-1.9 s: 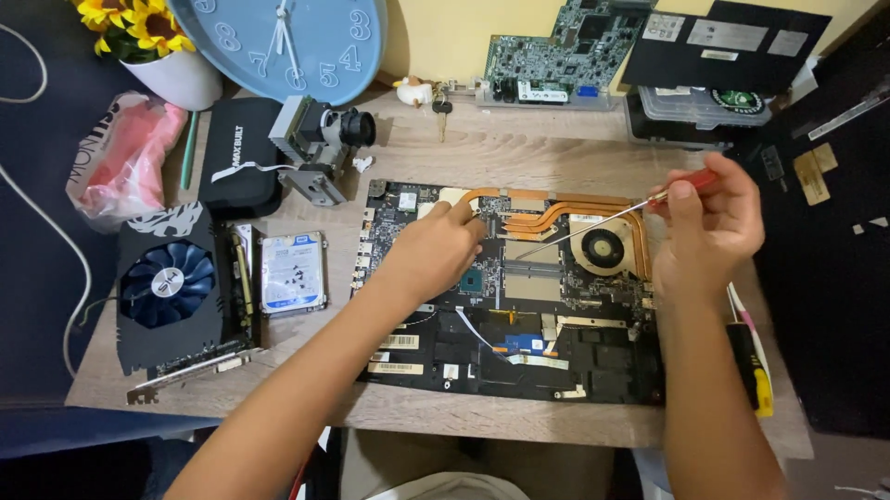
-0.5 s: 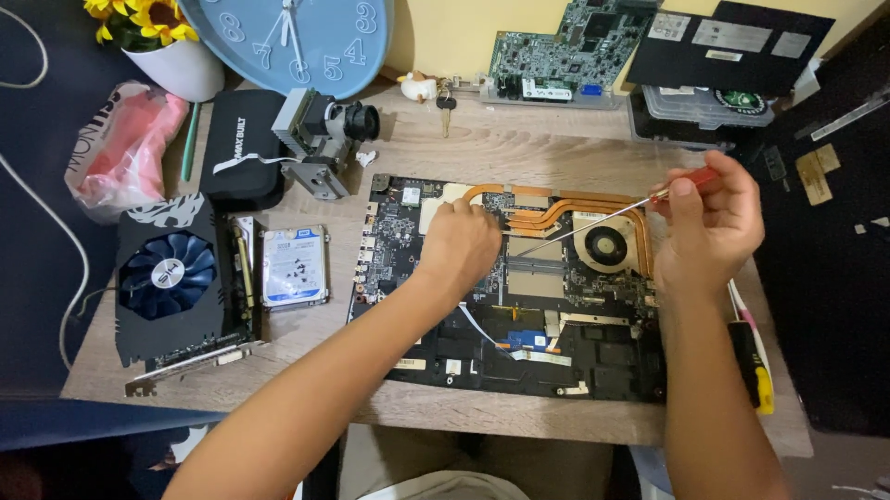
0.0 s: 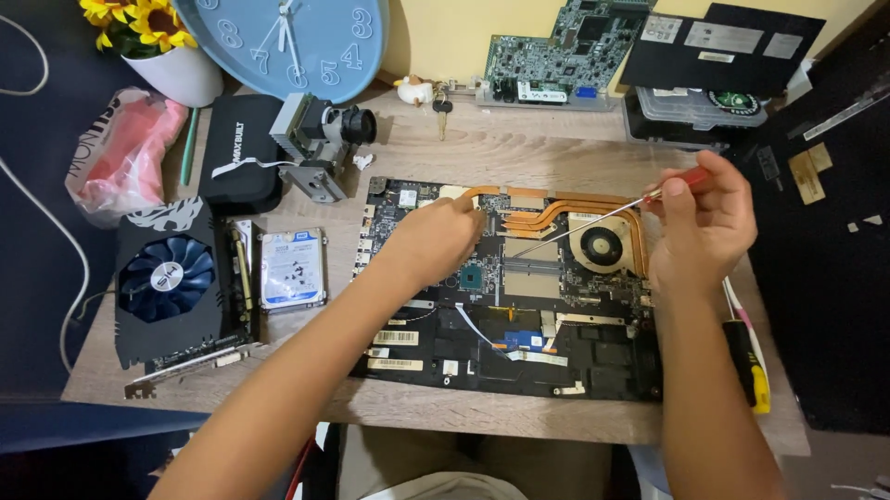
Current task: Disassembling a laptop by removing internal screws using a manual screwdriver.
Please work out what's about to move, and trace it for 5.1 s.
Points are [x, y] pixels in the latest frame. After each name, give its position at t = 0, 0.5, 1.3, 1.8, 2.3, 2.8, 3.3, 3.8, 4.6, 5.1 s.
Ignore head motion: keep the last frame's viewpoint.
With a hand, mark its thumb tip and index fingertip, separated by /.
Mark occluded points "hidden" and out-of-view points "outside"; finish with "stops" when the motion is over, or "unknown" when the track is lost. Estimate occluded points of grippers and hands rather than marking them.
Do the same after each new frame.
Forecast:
red-handled screwdriver: [636, 203] [636, 205] [635, 205] [637, 204] [637, 202] [645, 199] [546, 158] [543, 169] [507, 169] [520, 166]
left hand: [470, 233]/[467, 234] [451, 243]/[475, 232] [484, 236]/[468, 236] [469, 241]/[462, 256] [470, 241]/[469, 242] [472, 239]/[476, 230] [465, 241]/[467, 236] [461, 233]/[466, 234] [454, 229]/[484, 219] [495, 220]/[493, 220]
right hand: [672, 178]/[702, 158] [674, 179]/[701, 160] [676, 180]/[703, 160] [676, 179]/[703, 159] [676, 178]/[702, 158] [689, 175]/[719, 154] [563, 122]/[583, 88] [560, 141]/[576, 114] [528, 144]/[519, 128] [496, 165]/[530, 95]

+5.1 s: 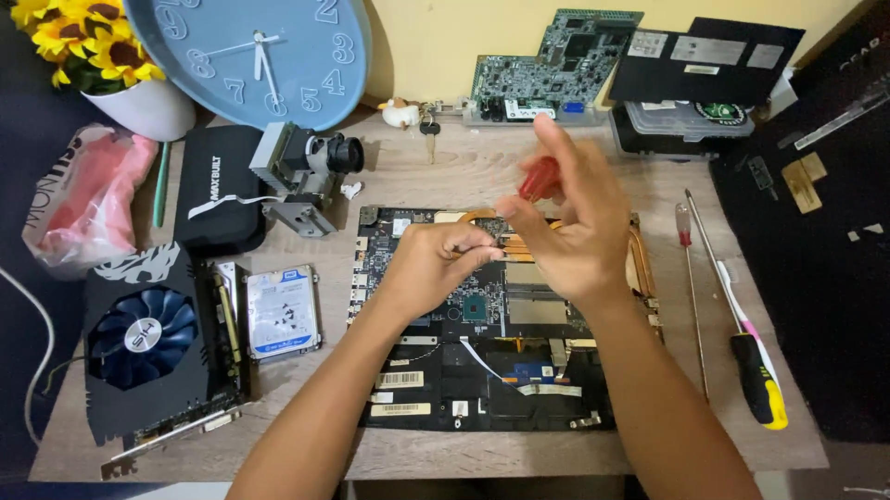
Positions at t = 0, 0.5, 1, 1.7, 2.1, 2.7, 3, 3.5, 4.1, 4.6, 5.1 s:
red-handled screwdriver: [526, 199] [525, 206] [512, 199] [508, 211] [523, 201] [528, 192] [520, 197] [520, 198] [515, 200] [523, 195] [542, 190]
left hand: [499, 253]/[497, 251] [499, 258]/[485, 266] [501, 265]/[481, 262] [495, 267]/[474, 261] [462, 271]/[472, 262] [460, 267]/[470, 265] [472, 271]/[475, 265] [474, 269]/[470, 261] [473, 273]/[471, 268] [475, 266]/[473, 262] [476, 265]/[467, 263]
right hand: [504, 202]/[539, 129] [500, 209]/[535, 142] [503, 214]/[532, 146] [501, 221]/[525, 164] [510, 215]/[539, 153] [526, 207]/[546, 139] [523, 214]/[534, 145] [504, 213]/[545, 152] [513, 210]/[541, 147] [514, 203]/[553, 143] [533, 192]/[587, 122]

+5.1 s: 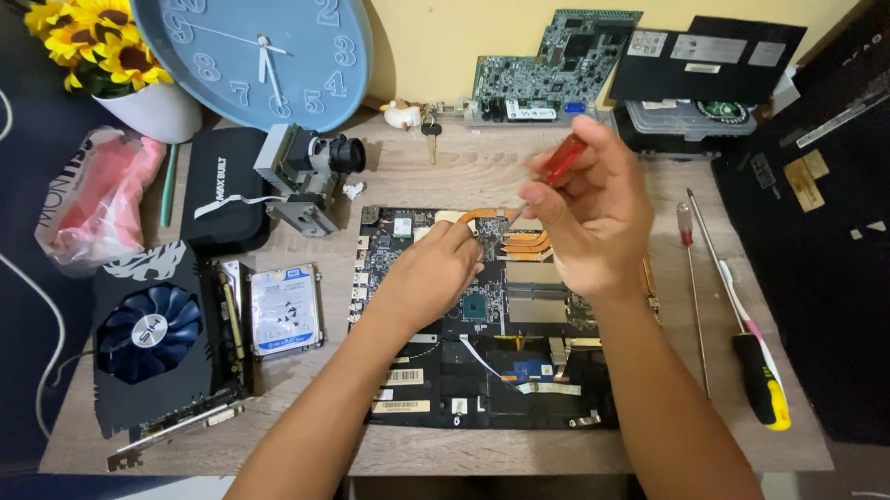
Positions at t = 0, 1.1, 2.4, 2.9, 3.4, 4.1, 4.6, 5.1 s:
red-handled screwdriver: [538, 186] [575, 174] [458, 196] [430, 185] [438, 171] [445, 177] [438, 173] [445, 188]
left hand: [476, 263]/[467, 261] [477, 269]/[470, 254] [411, 254]/[422, 246] [434, 233]/[454, 220] [455, 234]/[437, 237] [443, 231]/[448, 224] [446, 232]/[446, 227] [453, 237]/[435, 241]
right hand: [530, 189]/[582, 119] [567, 175]/[631, 106] [451, 215]/[477, 149] [412, 179]/[424, 141] [422, 165]/[441, 118] [433, 167]/[434, 127] [433, 167]/[423, 126] [418, 176]/[424, 109]

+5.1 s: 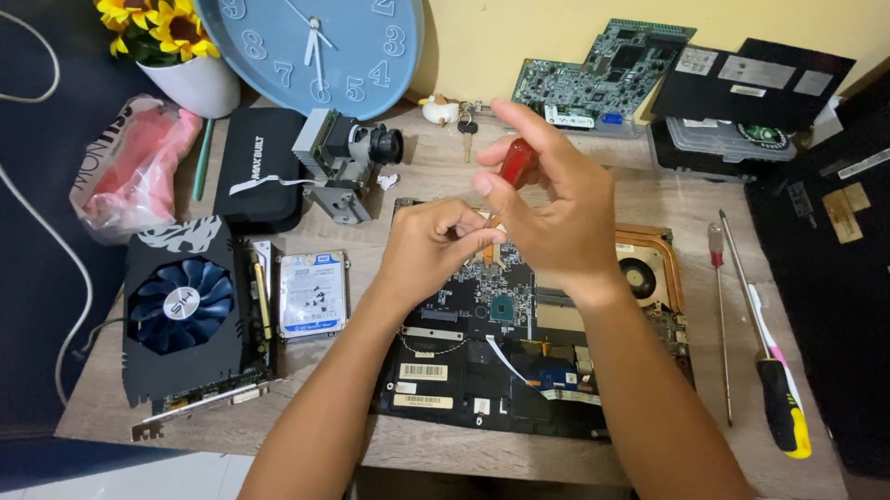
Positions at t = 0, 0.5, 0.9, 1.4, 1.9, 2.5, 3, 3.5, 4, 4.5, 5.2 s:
red-handled screwdriver: [506, 186] [508, 177] [512, 143] [505, 152] [494, 155] [505, 143] [496, 149] [501, 152] [500, 147] [499, 150] [518, 146]
left hand: [503, 237]/[482, 239] [496, 238]/[488, 215] [468, 209]/[484, 193] [476, 213]/[486, 200] [478, 207]/[493, 197] [493, 206]/[500, 201] [493, 205]/[478, 214] [496, 210]/[475, 228] [493, 208]/[477, 216] [491, 211]/[475, 219] [491, 216]/[495, 189]
right hand: [486, 171]/[503, 105] [491, 169]/[509, 97] [501, 123]/[527, 50] [492, 134]/[510, 61] [482, 146]/[495, 93] [496, 121]/[499, 68] [491, 126]/[503, 70] [488, 131]/[506, 85] [497, 129]/[506, 86] [498, 134]/[514, 86] [517, 129]/[541, 69]

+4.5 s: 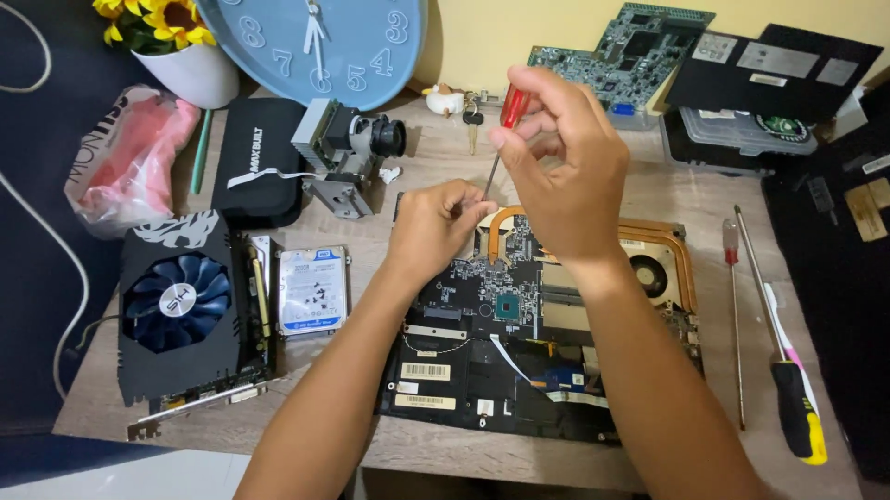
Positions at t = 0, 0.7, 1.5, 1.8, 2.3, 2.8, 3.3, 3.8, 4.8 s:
red-handled screwdriver: [502, 143] [522, 139] [559, 141] stops
left hand: [494, 207]/[477, 216] [494, 212]/[498, 184] [487, 220]/[503, 199] [486, 220]/[502, 199] [487, 221]/[503, 200] [485, 222]/[502, 200] [483, 225]/[499, 202] [493, 212]/[512, 187] [545, 180]/[545, 185]
right hand: [501, 127]/[517, 75] [521, 120]/[546, 56] [558, 121]/[582, 58] [559, 121]/[585, 58] [555, 123]/[578, 61] [555, 123]/[577, 62] [545, 126]/[570, 63] [561, 105]/[568, 65] [568, 125]/[566, 63]

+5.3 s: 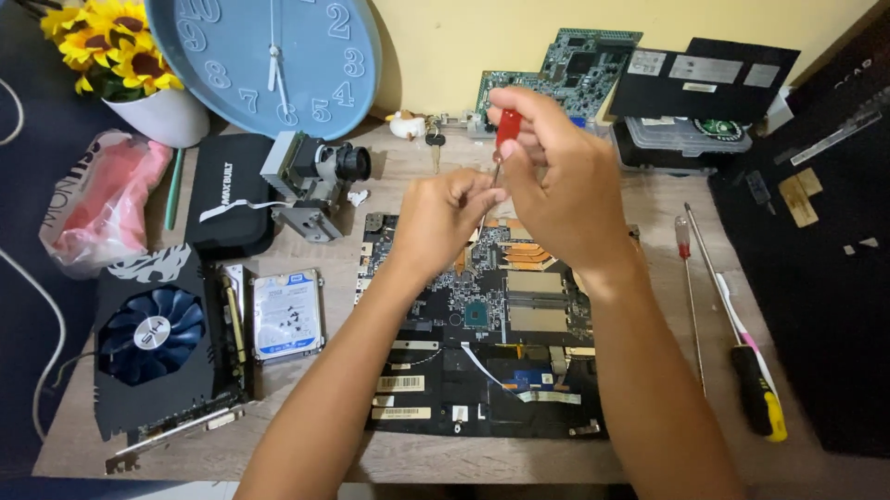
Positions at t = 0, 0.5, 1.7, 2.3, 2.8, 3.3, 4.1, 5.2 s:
red-handled screwdriver: [499, 160] [500, 158] [508, 168] [651, 185] [640, 197] [636, 200] [646, 204] [639, 209]
left hand: [504, 194]/[487, 209] [504, 194]/[501, 194] [508, 207]/[498, 206] [467, 265]/[467, 239] [472, 273]/[466, 237] stops
right hand: [504, 139]/[495, 94] [504, 142]/[489, 87] [503, 164]/[494, 84] [662, 161]/[698, 93] [649, 178]/[681, 109] [643, 182]/[675, 116] [651, 187]/[679, 127] [645, 192]/[665, 136]

